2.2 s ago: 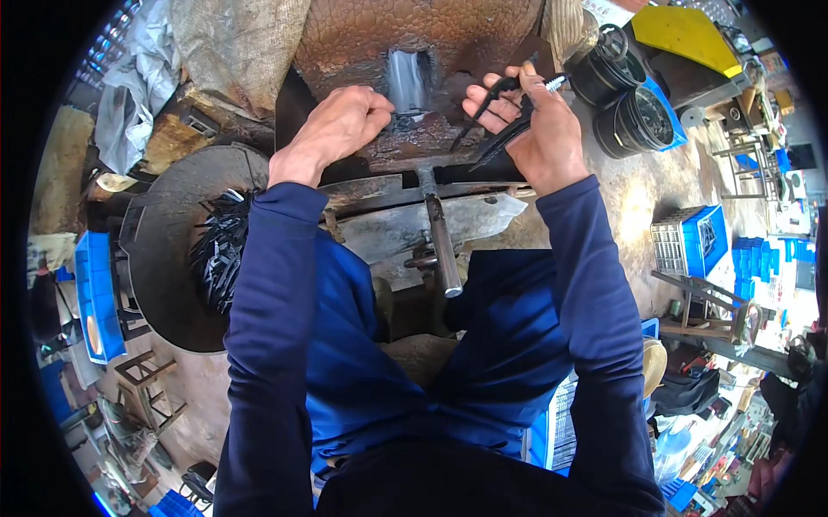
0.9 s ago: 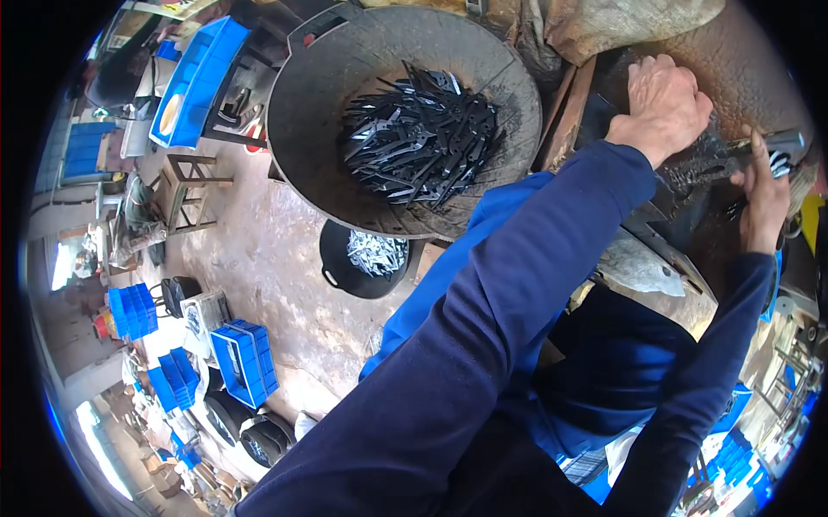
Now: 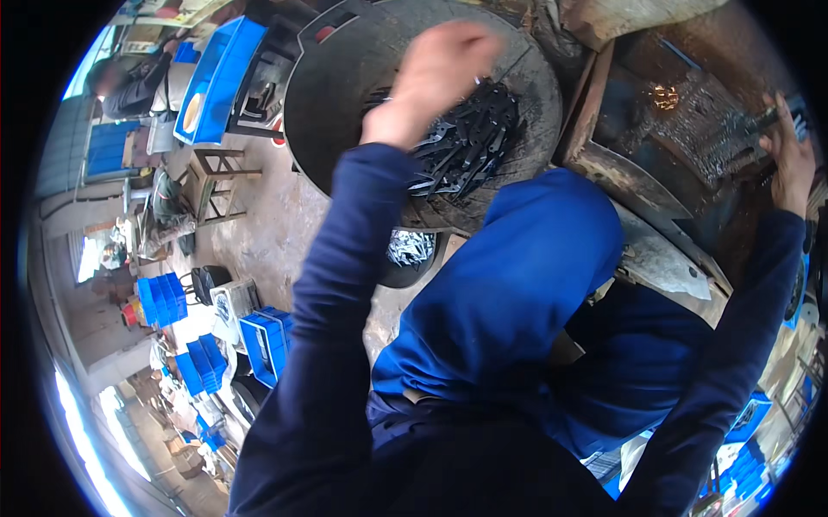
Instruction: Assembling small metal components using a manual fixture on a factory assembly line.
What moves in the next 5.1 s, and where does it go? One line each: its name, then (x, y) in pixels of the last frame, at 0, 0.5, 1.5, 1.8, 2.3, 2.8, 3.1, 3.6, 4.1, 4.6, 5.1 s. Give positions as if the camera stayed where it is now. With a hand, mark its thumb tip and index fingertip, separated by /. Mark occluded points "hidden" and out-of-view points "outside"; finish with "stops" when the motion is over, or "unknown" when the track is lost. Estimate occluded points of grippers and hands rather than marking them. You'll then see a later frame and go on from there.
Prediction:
dark metal plier half: hidden hidden hidden hidden hidden hidden hidden hidden hidden (441, 99) (786, 118)
left hand: (492, 46)/(492, 49) (400, 137)/(404, 116) (404, 142)/(402, 132) (409, 140)/(408, 141) (373, 128)/(369, 132) (420, 146)/(422, 147) (423, 160)/(418, 157) (454, 134)/(451, 123) (450, 131)/(452, 112) (436, 111)/(441, 107) (772, 126)/(773, 136)
right hand: (782, 107)/(780, 107) (777, 103)/(777, 99) (778, 101)/(776, 94) (779, 104)/(776, 96) (778, 100)/(775, 91) (776, 97)/(772, 86) (778, 101)/(774, 91) (779, 99)/(773, 92) (776, 99)/(771, 96) stops

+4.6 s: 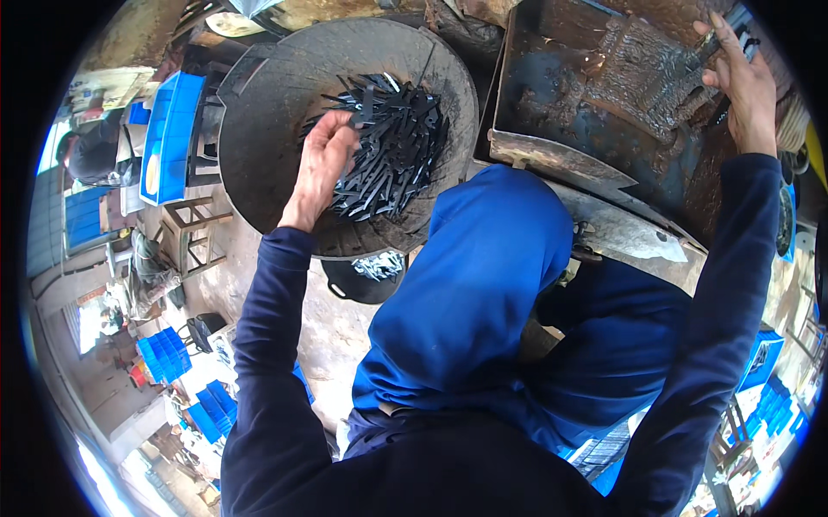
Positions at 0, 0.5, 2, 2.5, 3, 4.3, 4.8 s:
pivoting fixture with steel lever handle: (704, 50) hidden hidden hidden hidden (643, 270) (644, 264)
bunch of dark metal plier halves: (743, 49) hidden hidden hidden hidden (666, 250) (742, 180)
dark metal plier half: (358, 119) (728, 35) hidden hidden (670, 4) (645, 61) (643, 63)
left hand: (355, 132)/(361, 127) (711, 50)/(717, 62) (643, 18)/(654, 23) outside (674, 16)/(680, 27) (644, 73)/(621, 65) (632, 68)/(619, 66)
right hand: (721, 20)/(717, 24) (721, 37)/(715, 30) (658, 3)/(664, 8) unknown

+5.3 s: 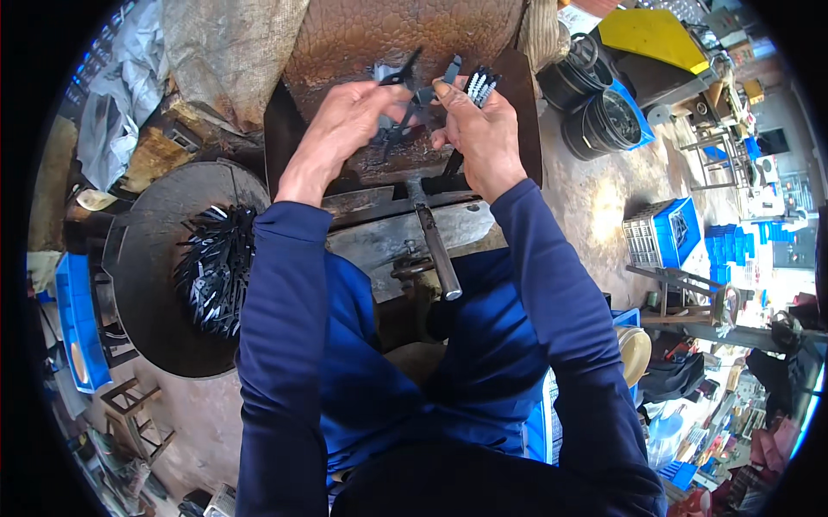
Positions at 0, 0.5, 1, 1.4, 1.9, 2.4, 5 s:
pivoting fixture with steel lever handle: (431, 237) (431, 237) (431, 237) (431, 237) (439, 240) (421, 54) hidden
bunch of dark metal plier halves: (471, 106) (493, 111) (504, 141) (533, 138) (460, 233) (463, 52) hidden
dark metal plier half: (422, 101) (441, 111) (471, 113) hidden hidden hidden hidden
dark metal plier half: (396, 78) (383, 123) (388, 127) hidden hidden hidden hidden
left hand: (393, 91)/(402, 100) (364, 132)/(377, 129) (359, 131)/(371, 124) (366, 110)/(363, 109) (355, 102)/(347, 104) (370, 66)/(364, 66) (200, 302)/(189, 280)
right hand: (441, 83)/(436, 83) (473, 82)/(457, 92) (515, 82)/(494, 88) (501, 126)/(490, 127) (443, 241)/(421, 218) (427, 44)/(427, 42) unknown

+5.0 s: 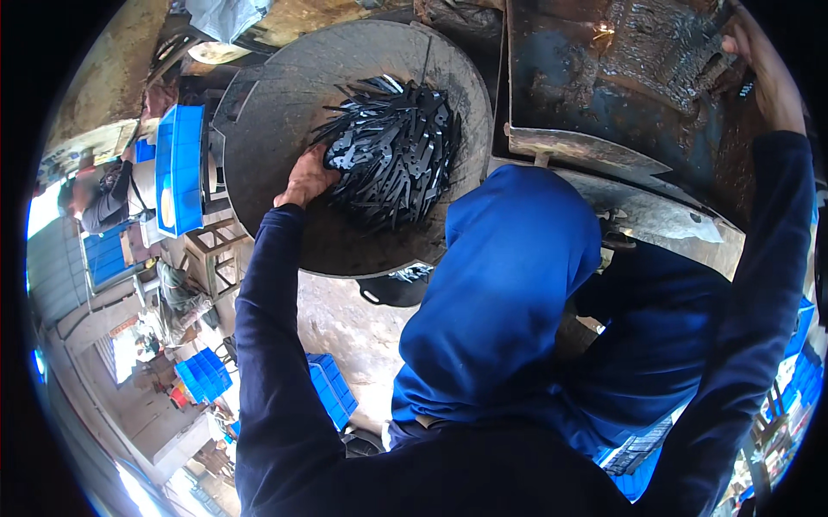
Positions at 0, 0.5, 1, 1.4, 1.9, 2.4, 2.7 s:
left hand: (339, 173)/(331, 147) (327, 187)/(323, 170) (287, 186)/(283, 176) (365, 177)/(359, 162) (397, 177)/(388, 158) (377, 160)/(377, 159) (365, 168)/(370, 169)

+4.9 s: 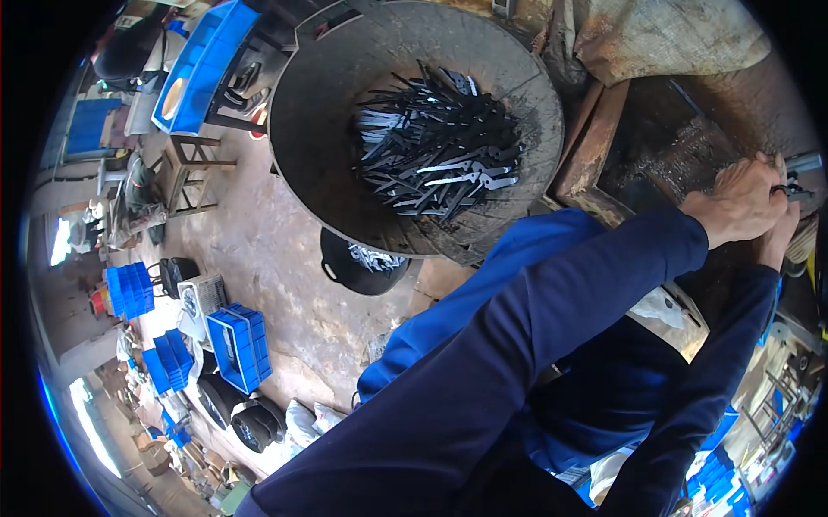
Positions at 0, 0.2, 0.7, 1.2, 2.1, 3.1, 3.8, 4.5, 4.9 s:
pivoting fixture with steel lever handle: (794, 164) (793, 161) (777, 217) (666, 333) (661, 327) (661, 327) (661, 327) (719, 315) (769, 196)
bunch of dark metal plier halves: hidden hidden (778, 238) (675, 321) (757, 274) (756, 297) (723, 336) (703, 327) (788, 219)
dark metal plier half: hidden hidden hidden hidden (746, 242) (741, 267) hidden hidden hidden
dark metal plier half: (784, 189) (785, 186) (785, 164) (736, 166) (756, 216) (683, 190) (691, 200) hidden hidden
left hand: (774, 199)/(767, 195) (777, 195)/(769, 189) (774, 179)/(761, 162) (731, 174)/(708, 163) (753, 229)/(739, 231) (662, 176)/(674, 182) (703, 161)/(698, 150) (745, 164)/(742, 164) (737, 147)/(735, 147)
right hand: (782, 180)/(770, 155) (783, 180)/(771, 154) (765, 208)/(761, 200) (667, 312)/(674, 292) (763, 247)/(756, 234) (760, 272)/(747, 265) (757, 320)/(747, 315) (706, 305)/(720, 283) (777, 190)/(772, 177)

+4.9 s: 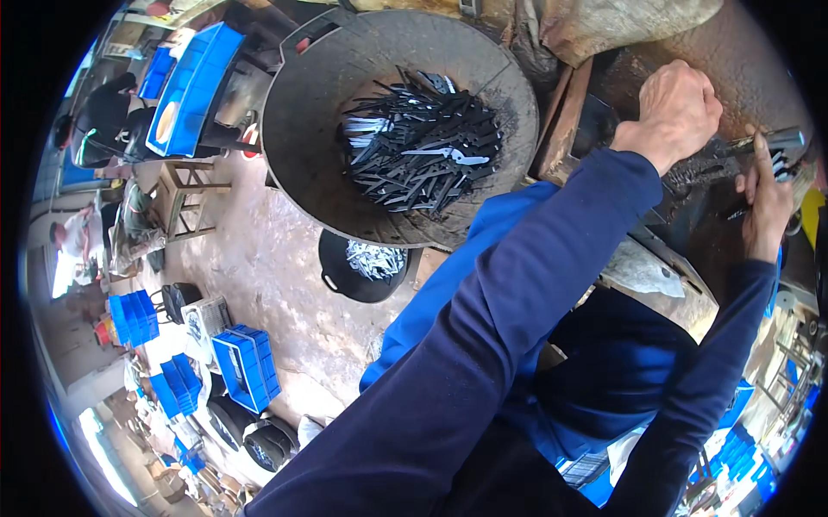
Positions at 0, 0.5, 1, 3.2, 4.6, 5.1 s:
pivoting fixture with steel lever handle: (750, 147) (734, 128) hidden hidden (745, 115) (754, 113)
bunch of dark metal plier halves: (774, 168) hidden hidden hidden (759, 130) (764, 134)
left hand: (709, 104)/(708, 104) (698, 99)/(694, 99) (411, 110)/(401, 106) (443, 152)/(436, 136) (721, 111)/(716, 129) (723, 113)/(715, 123)
right hand: (757, 142)/(751, 131) (749, 115)/(746, 124) unknown

